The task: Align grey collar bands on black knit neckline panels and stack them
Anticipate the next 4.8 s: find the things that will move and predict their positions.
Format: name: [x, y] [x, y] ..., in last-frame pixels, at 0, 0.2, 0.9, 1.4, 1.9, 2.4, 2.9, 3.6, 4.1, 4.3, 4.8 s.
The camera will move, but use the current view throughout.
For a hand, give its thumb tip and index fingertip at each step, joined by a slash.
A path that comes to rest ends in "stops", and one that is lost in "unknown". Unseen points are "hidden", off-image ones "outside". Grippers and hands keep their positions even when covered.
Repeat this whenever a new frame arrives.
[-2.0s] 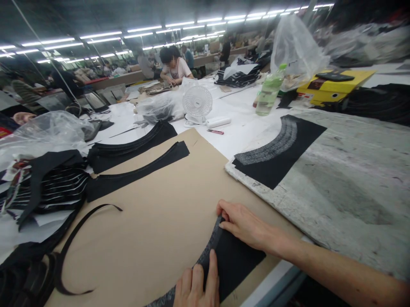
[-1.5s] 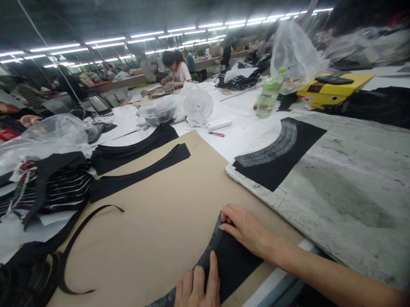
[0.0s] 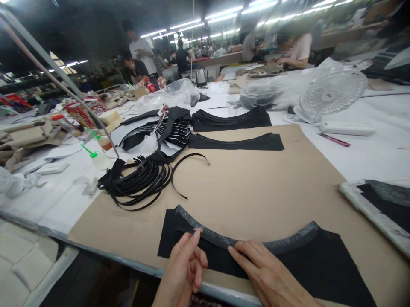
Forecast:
left hand: [199, 229]/[203, 235] [195, 223]/[190, 235] [191, 213]/[182, 221] [189, 212]/[182, 218] [187, 216]/[181, 216] [181, 211]/[179, 216] [179, 213]/[179, 216] [178, 210]/[178, 215] [176, 213]/[177, 211] [176, 214]/[178, 215] [176, 235]/[183, 226]
right hand: [251, 268]/[227, 252] [254, 268]/[228, 255] [247, 263]/[226, 249] [246, 264]/[225, 247] [241, 262]/[223, 248] [217, 260]/[206, 242] [221, 258]/[207, 241] [220, 258]/[206, 240] [217, 257]/[206, 239] [217, 256]/[205, 239] [225, 256]/[211, 240]

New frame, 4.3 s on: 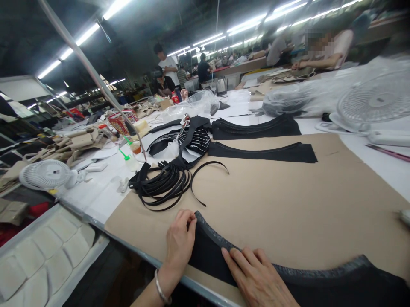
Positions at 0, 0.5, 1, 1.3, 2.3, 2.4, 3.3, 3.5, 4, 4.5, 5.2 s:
black knit neckline panel: [287, 287] [287, 284] [273, 265] [273, 264] [267, 263] [267, 263] [266, 262] [265, 261] [264, 263] [262, 263] [261, 260]
narrow dark grey collar band: [279, 275] [276, 270] [265, 251] [263, 251] [259, 250] stops
left hand: [195, 220]/[197, 221] [195, 242]/[202, 233] [199, 236]/[207, 228] [201, 238]/[203, 235] [190, 229]/[199, 231] [190, 229]/[199, 229] [191, 232]/[199, 227] [187, 246]/[199, 241] [184, 247]/[195, 238] stops
right hand: [237, 271]/[224, 250] [245, 273]/[230, 252] [222, 250]/[217, 243] [216, 244]/[214, 240] [221, 249]/[208, 245] [222, 249]/[208, 244] [209, 242]/[203, 241] [209, 241]/[203, 242] [211, 247]/[199, 238] [212, 249]/[195, 231] [207, 244]/[198, 234]

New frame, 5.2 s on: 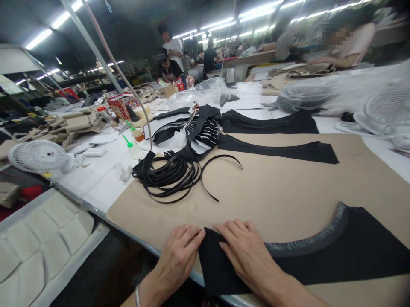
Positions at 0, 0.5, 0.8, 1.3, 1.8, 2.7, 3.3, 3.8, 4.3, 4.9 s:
right hand: [223, 242]/[213, 231] [220, 243]/[211, 236] [217, 246]/[209, 230] [214, 250]/[209, 229] [216, 247]/[210, 228] [216, 248]/[209, 229] [212, 248]/[206, 227] [213, 248]/[203, 230] [212, 233]/[208, 230] [214, 237]/[205, 228]

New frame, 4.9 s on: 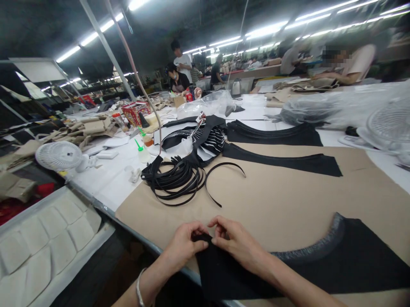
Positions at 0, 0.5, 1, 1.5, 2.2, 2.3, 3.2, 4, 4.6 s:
black knit neckline panel: [290, 273] [298, 279] [303, 284] [304, 284] [307, 286] [307, 286] [311, 288] [315, 291] [316, 289]
narrow dark grey collar band: [282, 261] [287, 266] [292, 270] [292, 270] [295, 270] [295, 270] [298, 272] [302, 273] [303, 272]
left hand: [206, 247]/[207, 238] [214, 251]/[207, 251] [216, 257]/[214, 267] [212, 258]/[216, 265] [218, 253]/[217, 264] [220, 254]/[218, 266] [221, 262]/[214, 285] [227, 276]/[214, 303] [226, 274]/[218, 295]
right hand: [217, 241]/[208, 231] [219, 250]/[214, 251] [224, 252]/[221, 260] [231, 250]/[229, 260] [228, 256]/[225, 264] [226, 259]/[227, 268] [227, 266]/[233, 281] [230, 277]/[250, 295] [238, 282]/[245, 289]

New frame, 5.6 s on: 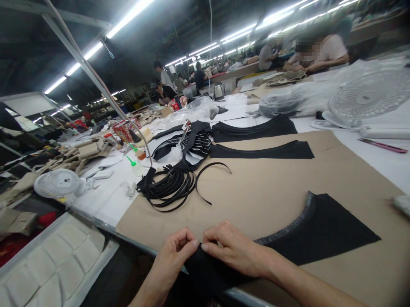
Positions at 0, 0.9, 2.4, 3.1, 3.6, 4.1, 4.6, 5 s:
black knit neckline panel: [273, 252] [265, 249] [263, 248] [265, 251] stops
narrow dark grey collar band: [264, 242] [259, 237] [256, 236] [257, 238] [257, 242] stops
left hand: [202, 238]/[193, 250] [205, 238]/[211, 233] [203, 250]/[219, 238] [205, 255]/[223, 239] [229, 243]/[240, 235] [235, 257]/[248, 243] [234, 255]/[252, 244] [238, 254]/[258, 240]
right hand: [203, 247]/[215, 257] [225, 242]/[222, 239] [235, 243]/[234, 248] [243, 250]/[243, 242] [253, 244]/[247, 244] [261, 245]/[258, 249] [275, 243]/[275, 250] [284, 242]/[288, 249]

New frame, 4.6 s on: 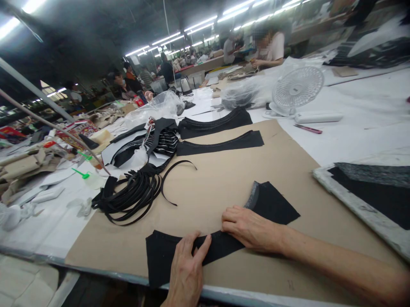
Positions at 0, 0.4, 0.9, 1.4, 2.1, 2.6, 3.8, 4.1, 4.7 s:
black knit neckline panel: [221, 244] [220, 244] [222, 245] [226, 244] [218, 263] [213, 263] stops
narrow dark grey collar band: [216, 235] [215, 236] [216, 236] [220, 235] [214, 248] [209, 248] stops
left hand: [194, 252]/[211, 237] [198, 250]/[216, 232] [206, 247]/[222, 235] [217, 242]/[235, 231] [214, 253]/[223, 244] [227, 251]/[243, 247] [230, 276]/[240, 254] [230, 276]/[238, 255] [229, 276]/[235, 255]
right hand: [228, 231]/[230, 238] [235, 228]/[239, 234] [243, 229]/[246, 233] [251, 230]/[251, 227] [248, 257]/[247, 240] [252, 246]/[248, 247] [241, 234]/[245, 240] [246, 255]/[239, 245] [238, 245]/[244, 249]

